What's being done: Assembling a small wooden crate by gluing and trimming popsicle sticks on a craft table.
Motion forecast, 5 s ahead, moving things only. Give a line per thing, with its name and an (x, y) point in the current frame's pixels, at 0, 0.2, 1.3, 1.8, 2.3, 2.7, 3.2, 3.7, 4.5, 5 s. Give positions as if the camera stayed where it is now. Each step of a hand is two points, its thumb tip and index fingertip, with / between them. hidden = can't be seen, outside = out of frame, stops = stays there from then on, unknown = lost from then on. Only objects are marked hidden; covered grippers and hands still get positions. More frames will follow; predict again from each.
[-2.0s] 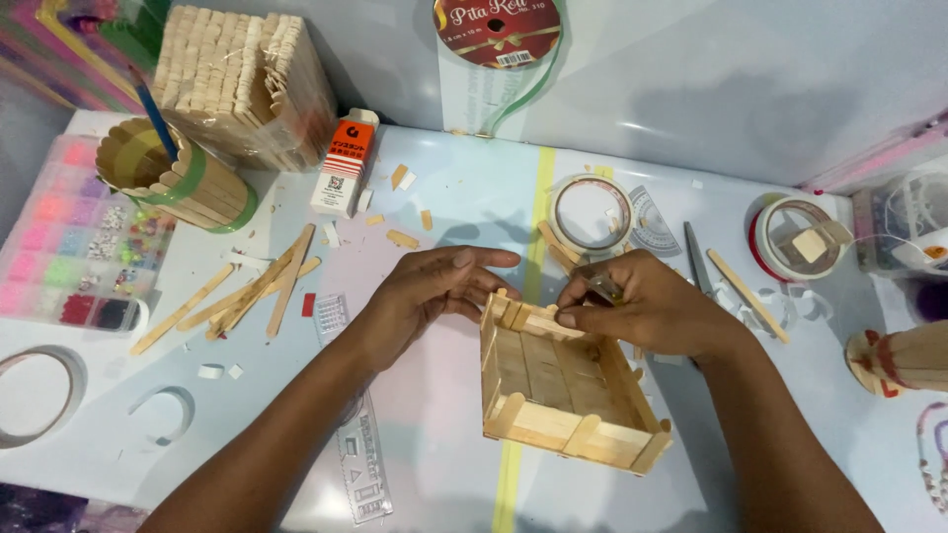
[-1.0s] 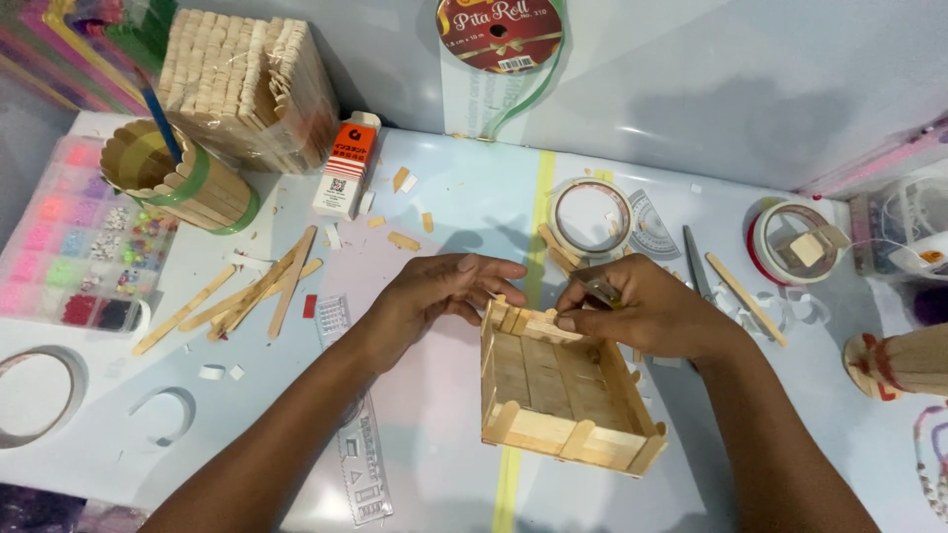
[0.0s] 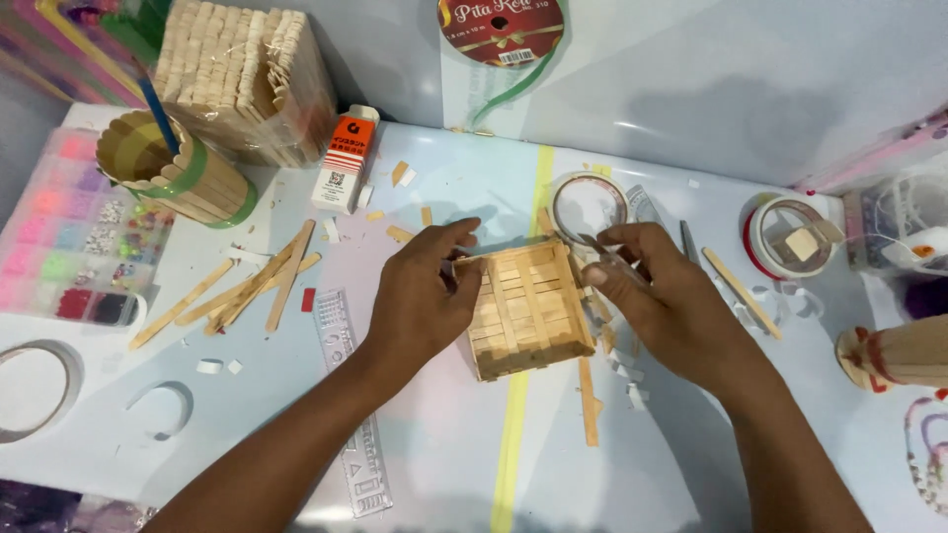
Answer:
popsicle-stick crate: (526, 308) (526, 309) (499, 259) (481, 268) stops
yellow and clear utility knife: (630, 272) (641, 299) (688, 361) (549, 428) (530, 427) (529, 428) (529, 429) stops
left hand: (471, 268)/(473, 227) (490, 287)/(504, 248) (481, 334)/(477, 337) (489, 333)/(486, 333) (486, 334)/(481, 340) (486, 333)/(482, 344) (485, 332)/(479, 348) stops
right hand: (596, 263)/(604, 241) (632, 282)/(611, 321) (689, 296)/(642, 294) (524, 353)/(519, 374) (503, 355)/(502, 370) (505, 358)/(504, 370) (501, 353)/(502, 372) stops

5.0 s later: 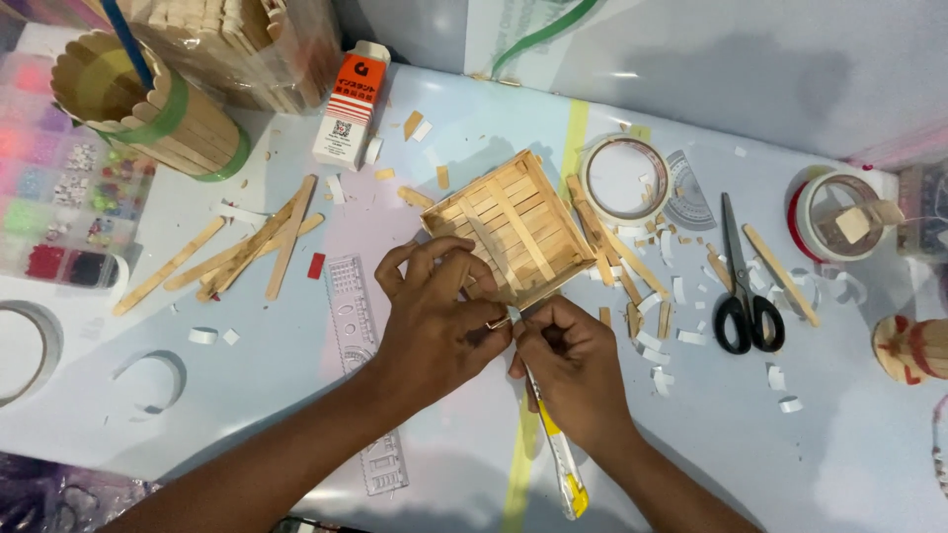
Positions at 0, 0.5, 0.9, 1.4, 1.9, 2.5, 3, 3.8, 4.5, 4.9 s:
yellow and clear utility knife: (550, 420) (547, 418) (545, 420) (549, 417) (550, 419) (552, 418) (550, 421) (567, 412) (558, 409) (558, 414)
left hand: (503, 309)/(496, 326) (504, 310)/(494, 327) (505, 310)/(496, 327) (504, 310)/(492, 330) (508, 312)/(496, 327) (505, 308)/(496, 326) (507, 313)/(496, 323) (510, 321)/(510, 310) (494, 289)/(493, 314) (507, 302)/(481, 333)
right hand: (520, 331)/(520, 350) (515, 325)/(516, 350) (517, 330)/(519, 354) (518, 330)/(518, 349) (515, 328)/(514, 347) (515, 325)/(517, 350) (514, 327)/(513, 348) (537, 318)/(534, 342) (529, 325)/(525, 339) (522, 322)/(529, 347)

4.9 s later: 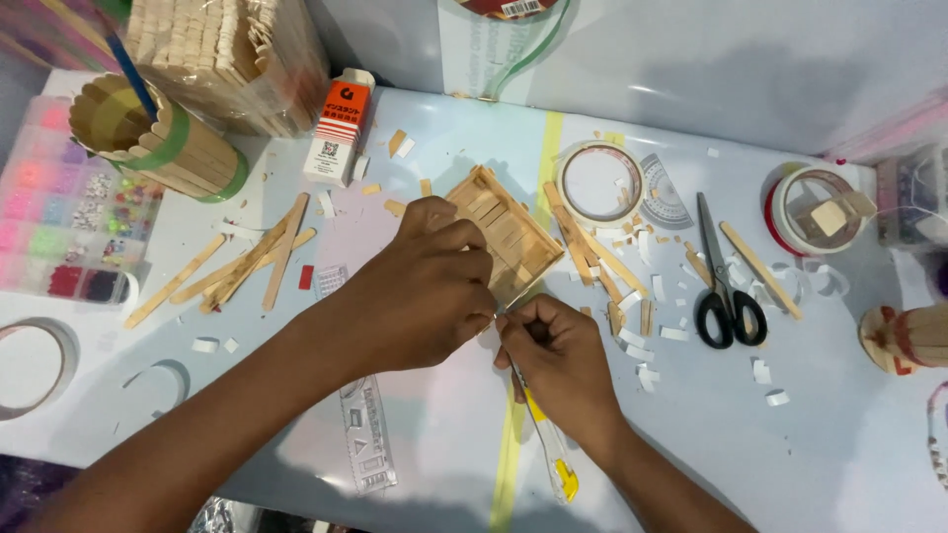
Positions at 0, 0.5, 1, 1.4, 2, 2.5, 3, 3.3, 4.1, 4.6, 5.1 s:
popsicle-stick crate: (486, 243) (480, 245) (479, 247) (473, 250) (497, 238) (509, 229) (496, 224) (498, 246) stops
yellow and clear utility knife: (536, 409) (536, 408) (536, 405) (578, 391) (636, 370) (651, 363) (651, 366) (597, 408) (566, 418) stops
left hand: (482, 302)/(458, 331) (474, 320)/(458, 331) (456, 311)/(447, 319) (454, 356)/(439, 345) (473, 296)/(468, 276) (473, 299)/(457, 287) (486, 307)/(474, 308) (493, 313)/(490, 322) (505, 315)/(499, 318) (506, 317)/(495, 327) (505, 317)/(495, 327)
right hand: (501, 322)/(507, 345) (499, 320)/(508, 345) (503, 321)/(498, 340) (544, 301)/(537, 318) (618, 276)/(613, 295) (647, 261)/(635, 283) (646, 263)/(636, 287) (559, 319)/(549, 334) (527, 327)/(524, 352) stops

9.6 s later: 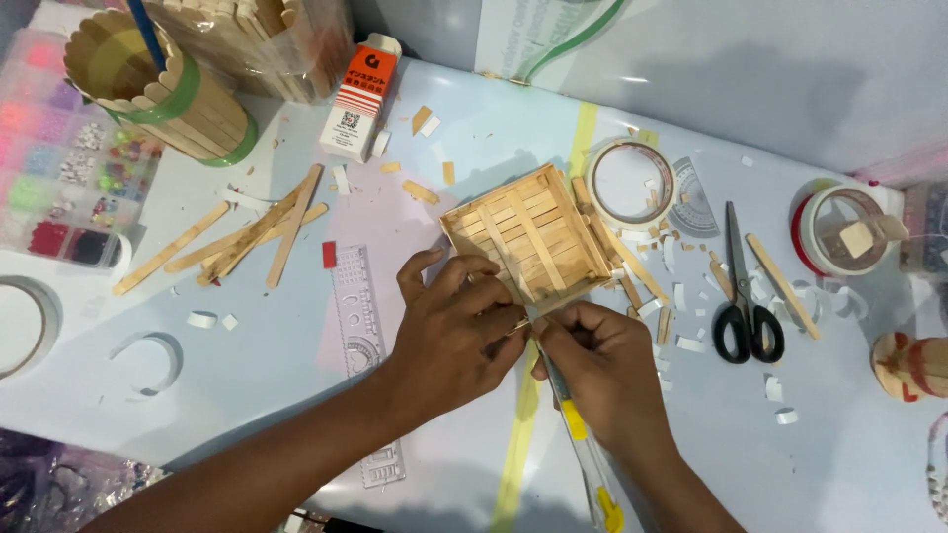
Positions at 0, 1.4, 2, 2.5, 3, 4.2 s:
popsicle-stick crate: (526, 244) (534, 250) (539, 238) (597, 244) (619, 280) (521, 246)
yellow and clear utility knife: (576, 423) (607, 384) (670, 350) (693, 358) (684, 358) (561, 430)
left hand: (525, 317)/(513, 329) (505, 282)/(495, 308) (518, 316)/(519, 316) (541, 304)/(530, 283) (555, 351)/(544, 330) (522, 324)/(522, 319)
right hand: (540, 326)/(535, 349) (597, 293)/(578, 309) (670, 276)/(639, 287) (703, 262)/(675, 277) (693, 265)/(664, 281) (539, 337)/(539, 362)

